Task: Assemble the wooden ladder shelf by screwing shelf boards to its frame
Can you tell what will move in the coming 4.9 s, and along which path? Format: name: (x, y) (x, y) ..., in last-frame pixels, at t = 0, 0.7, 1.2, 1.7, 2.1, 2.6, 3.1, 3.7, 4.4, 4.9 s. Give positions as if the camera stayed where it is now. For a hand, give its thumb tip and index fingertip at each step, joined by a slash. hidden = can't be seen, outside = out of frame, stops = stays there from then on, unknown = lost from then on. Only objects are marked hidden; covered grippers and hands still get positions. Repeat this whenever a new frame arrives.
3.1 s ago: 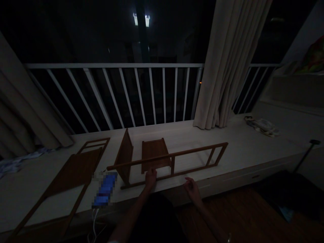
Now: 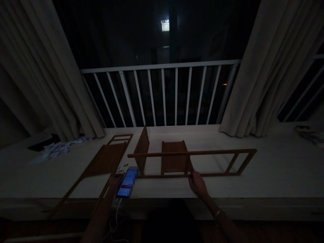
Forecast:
small dark screw: hidden hidden (152, 180) (187, 179) (186, 179) (188, 178) (187, 179) stops
right hand: (192, 178)/(191, 176) (193, 179)/(191, 175) (199, 179)/(197, 175) (199, 177)/(197, 174) (200, 176)/(197, 174) (200, 175)/(197, 174) (199, 175)/(197, 174) (190, 182)/(190, 177) stops

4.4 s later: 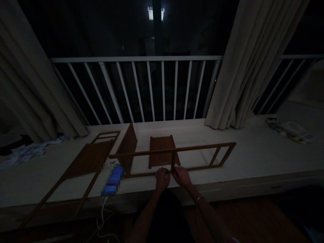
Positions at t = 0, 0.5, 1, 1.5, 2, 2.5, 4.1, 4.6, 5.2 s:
small wooden shelf board: (163, 151) (163, 151) (163, 151) (163, 151) (163, 151) (163, 151) (159, 154) (157, 153) (160, 145)
left hand: (168, 175)/(169, 172) (168, 176)/(169, 172) (167, 175)/(169, 172) (166, 175)/(168, 172) (166, 175)/(168, 172) (158, 165)/(158, 164) (152, 164)/(150, 161) (148, 161)/(147, 164) (151, 149)/(151, 142)

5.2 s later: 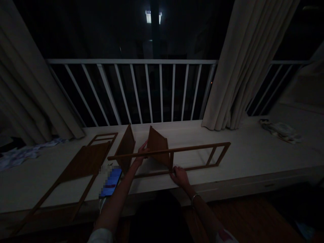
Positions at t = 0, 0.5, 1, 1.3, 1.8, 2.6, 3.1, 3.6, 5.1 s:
small wooden shelf board: (158, 146) (164, 144) (160, 144) (160, 143) (160, 141) (161, 142) (161, 142) (162, 142) (166, 143)
left hand: (150, 150)/(150, 144) (161, 144)/(162, 146) (157, 138)/(159, 142) (163, 139)/(163, 143) (165, 138)/(166, 142) (165, 139)/(166, 144) (167, 139)/(168, 144) (167, 141)/(170, 142) (174, 152)/(173, 148)

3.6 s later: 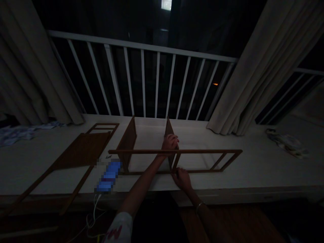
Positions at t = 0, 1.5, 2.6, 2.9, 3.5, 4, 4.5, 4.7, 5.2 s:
wooden ladder frame with attached shelf: (176, 161) (179, 165) (187, 179) (190, 184) (191, 182) (190, 183) stops
small wooden shelf board: (170, 141) (177, 143) (183, 153) stops
small metal hex key: hidden hidden (184, 191) (187, 193) (185, 197) (184, 201) (181, 199) stops
left hand: (177, 141)/(180, 142) (186, 155)/(185, 151) (195, 170)/(194, 164) stops
right hand: (174, 174)/(176, 172) (178, 179)/(180, 176) (185, 192)/(185, 191) (187, 197)/(187, 190) (184, 208)/(183, 203) (186, 202)/(183, 200) (183, 200)/(180, 197) stops

